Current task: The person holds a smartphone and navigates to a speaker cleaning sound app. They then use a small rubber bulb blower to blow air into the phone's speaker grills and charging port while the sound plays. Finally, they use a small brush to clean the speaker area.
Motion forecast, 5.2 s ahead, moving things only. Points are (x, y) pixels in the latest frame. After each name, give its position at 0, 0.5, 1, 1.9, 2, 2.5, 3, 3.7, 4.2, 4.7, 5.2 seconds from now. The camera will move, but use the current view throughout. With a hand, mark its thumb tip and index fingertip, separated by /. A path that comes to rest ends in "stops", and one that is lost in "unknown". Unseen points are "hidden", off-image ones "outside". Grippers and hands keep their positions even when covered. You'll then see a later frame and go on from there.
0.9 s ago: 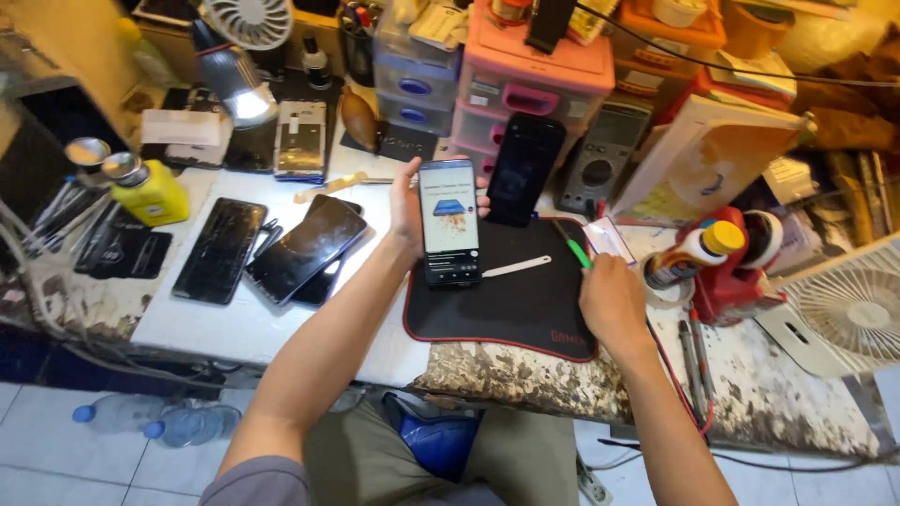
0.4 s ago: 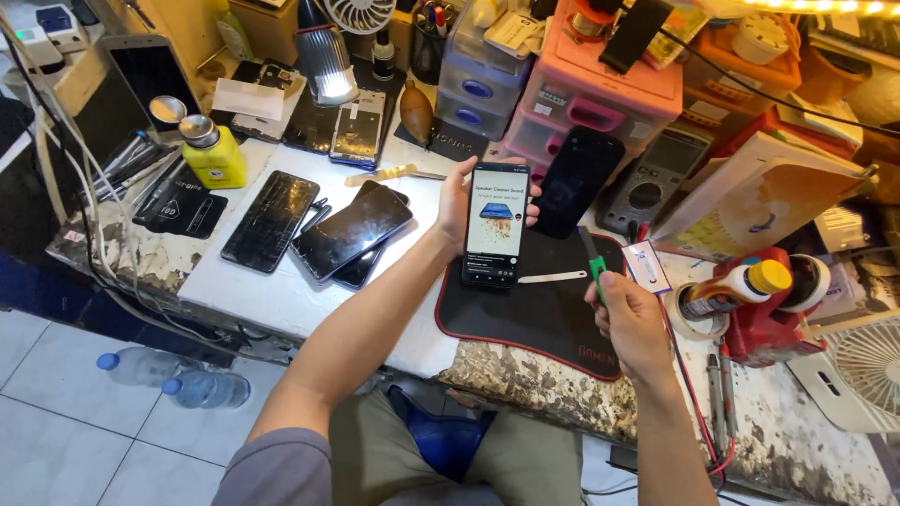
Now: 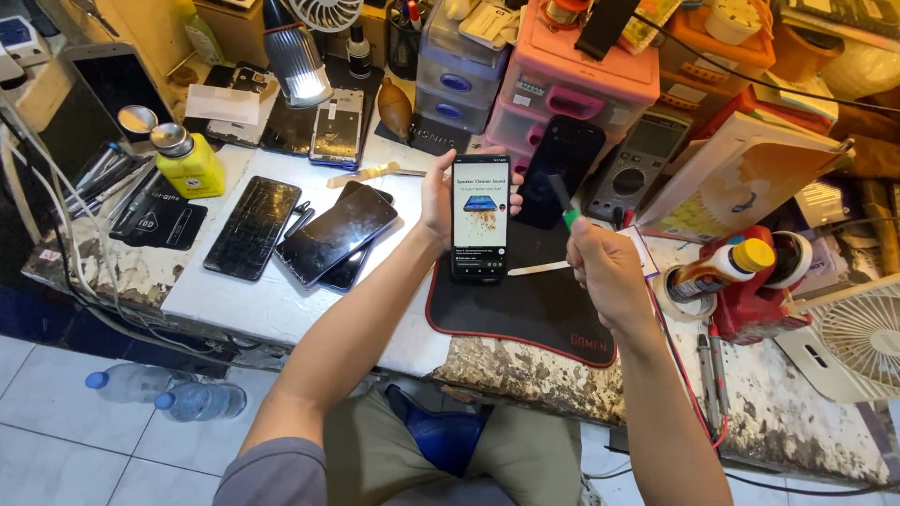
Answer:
black smartphone with lit screen: (480, 218) (477, 217) (474, 213) (464, 214) (468, 208) (473, 203) (493, 220) (473, 198) (463, 190) stops
green-handled blade tool: (570, 215) (512, 147) outside outside outside (415, 9) stops
left hand: (455, 150)/(505, 148) (449, 153)/(490, 150) (449, 147)/(490, 153) (447, 144)/(487, 150) (446, 146)/(479, 156) (440, 135)/(497, 146) (461, 158)/(511, 158) (434, 140)/(487, 131) (421, 136)/(470, 125) stops
right hand: (581, 218)/(571, 266) (512, 177)/(491, 162) outside outside outside (535, 152)/(528, 152) (535, 223)/(509, 221) (515, 222)/(488, 221) (520, 233)/(501, 238) (542, 226)/(570, 201) (541, 213)/(563, 208)

